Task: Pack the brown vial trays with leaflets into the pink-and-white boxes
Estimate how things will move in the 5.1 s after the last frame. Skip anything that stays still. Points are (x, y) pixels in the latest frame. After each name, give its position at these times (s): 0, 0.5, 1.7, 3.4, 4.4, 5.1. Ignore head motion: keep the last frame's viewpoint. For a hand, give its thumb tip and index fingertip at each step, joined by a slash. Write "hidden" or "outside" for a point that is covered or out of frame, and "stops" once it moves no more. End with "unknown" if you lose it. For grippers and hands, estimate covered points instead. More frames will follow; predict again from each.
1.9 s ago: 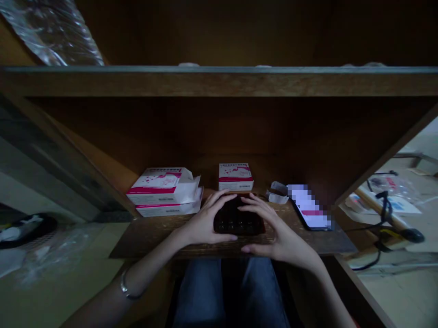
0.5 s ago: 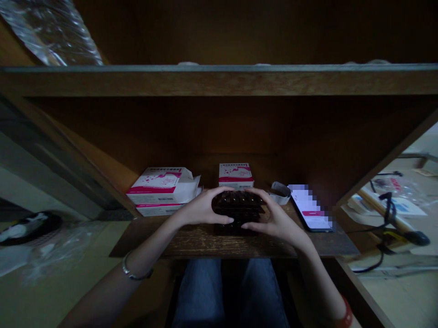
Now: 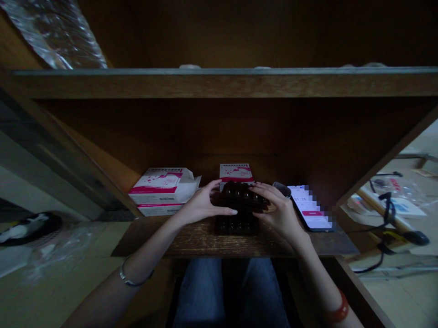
brown vial tray: (240, 198) (245, 188) (241, 192) (245, 196) (250, 204) (242, 195)
left hand: (234, 214)/(231, 181) (239, 188)/(237, 174) (241, 202)/(230, 185) unknown
right hand: (255, 208)/(248, 190) (258, 201)/(260, 173) (248, 202)/(250, 189) (256, 203)/(261, 179) (286, 203)/(261, 182) (245, 204)/(252, 181)

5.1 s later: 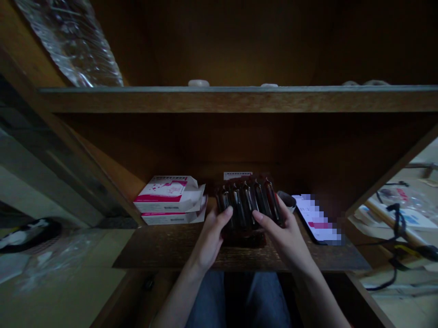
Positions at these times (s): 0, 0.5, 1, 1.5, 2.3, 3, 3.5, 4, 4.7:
brown vial tray: (248, 205) (233, 206) (234, 209) (237, 213) (244, 217) (264, 215) (269, 208) (261, 214) (253, 217)
pink-and-white box: (166, 193) (166, 193) (166, 193) (166, 193) (166, 193) (171, 196) (194, 210) (199, 218) (210, 223)
folded white leaflet: hidden (280, 207) (284, 208) (286, 206) (259, 224) (279, 224) (285, 219) (273, 226) (264, 224)
left hand: (232, 205)/(238, 197) (229, 205)/(225, 198) (231, 209)/(225, 198) (234, 212)/(229, 202) (238, 215)/(234, 204) (192, 209)/(192, 172) (213, 233)/(218, 186) (228, 234)/(232, 184) (241, 241)/(252, 200)
right hand: (252, 215)/(258, 191) (288, 203)/(277, 201) (290, 207)/(286, 208) (296, 203)/(289, 199) (259, 215)/(256, 222) (266, 220)/(263, 215) (269, 213)/(272, 207) (254, 220)/(264, 207) (254, 215)/(258, 195)

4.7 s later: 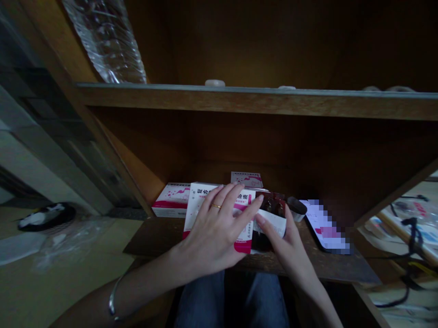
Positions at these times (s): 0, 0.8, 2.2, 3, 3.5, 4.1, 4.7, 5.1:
brown vial tray: (260, 217) (257, 208) hidden hidden hidden hidden hidden hidden
pink-and-white box: (220, 217) (224, 215) (233, 219) (232, 218) (228, 211) (227, 214) (229, 215) (238, 220)
folded white leaflet: (270, 224) (261, 222) (263, 232) (264, 238) (258, 223) (258, 224) hidden hidden
left hand: (247, 239)/(260, 200) (252, 232)/(256, 185) (246, 238)/(272, 202) (250, 239)/(276, 203) (249, 228)/(263, 186) (248, 230)/(264, 188) (250, 231)/(256, 191) (253, 231)/(264, 183)
right hand: (261, 214)/(266, 196) (266, 220)/(262, 216) (266, 217)/(261, 229) (264, 215)/(257, 218) (264, 229)/(262, 217) (255, 218)/(256, 217) (266, 229)/(284, 191) (269, 228)/(270, 199)

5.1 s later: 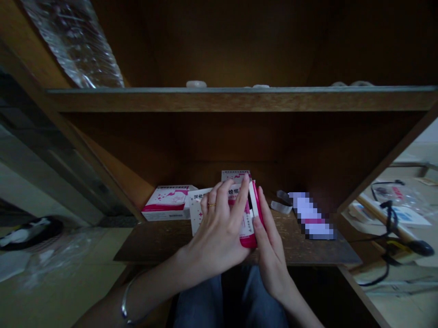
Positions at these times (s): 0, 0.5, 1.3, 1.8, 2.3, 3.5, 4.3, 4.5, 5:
brown vial tray: hidden (236, 223) (236, 223) (236, 223) (238, 223) (239, 228) (250, 203) (249, 195) (250, 201)
pink-and-white box: (224, 217) (238, 191) (236, 173) (237, 173) (235, 169) stops
left hand: (242, 227)/(248, 179) (255, 213)/(237, 164) (227, 168)/(233, 173) (226, 179)/(223, 173) (225, 220)/(223, 211) (236, 243)/(224, 215) (242, 214)/(238, 192) (236, 205)/(238, 185) (237, 213)/(247, 198)
right hand: (255, 222)/(256, 194) (262, 194)/(267, 173) (246, 165)/(246, 161) (253, 172)/(254, 168) (250, 224)/(255, 206) (248, 243)/(251, 217) (265, 217)/(266, 185) (272, 213)/(275, 177) (280, 198)/(264, 190)

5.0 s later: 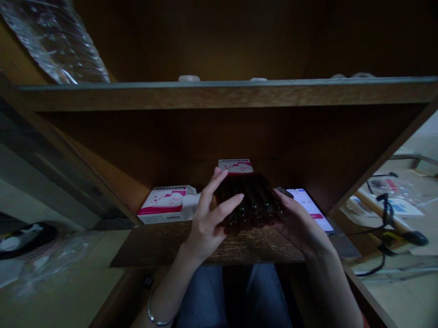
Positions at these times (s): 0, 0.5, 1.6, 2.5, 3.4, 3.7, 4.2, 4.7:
brown vial tray: (249, 200) (249, 201) (249, 209) (235, 201) (239, 210) (243, 208) (258, 206) (259, 205)
folded white leaflet: hidden hidden hidden (280, 200) (255, 210) (259, 212) (273, 212) (273, 213)
left hand: (236, 213)/(246, 199) (226, 197)/(241, 208) (227, 193)/(234, 188) (223, 209)/(220, 193) (238, 220)/(227, 198) (241, 215)/(231, 194) (192, 224)/(194, 182) (185, 210)/(188, 184)
right hand: (280, 197)/(263, 189) (268, 212)/(268, 183) (262, 220)/(264, 196) (285, 204)/(279, 203) (258, 201)/(262, 201) (250, 207)/(249, 207) (263, 206)/(260, 203) (263, 206)/(262, 203)

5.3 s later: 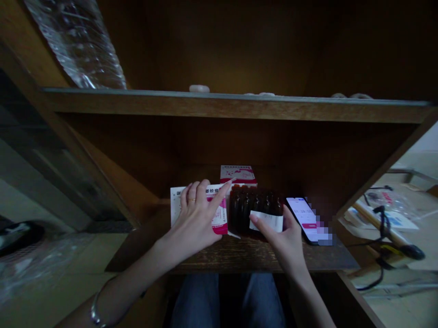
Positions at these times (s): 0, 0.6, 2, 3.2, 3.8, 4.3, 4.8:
pink-and-white box: (200, 210) (212, 218) (224, 213) (228, 217) (249, 179) (238, 165) (238, 166)
left hand: (219, 226)/(230, 185) (234, 236)/(242, 192) (247, 232)/(246, 183) (245, 234)/(258, 195) (247, 203)/(241, 152) (230, 181)/(230, 155) (232, 187)/(226, 173)
right hand: (253, 215)/(264, 203) (255, 215)/(260, 207) (263, 233)/(253, 217) (256, 228)/(260, 200) (268, 186)/(275, 167) (251, 161)/(248, 159) (254, 175)/(259, 162)

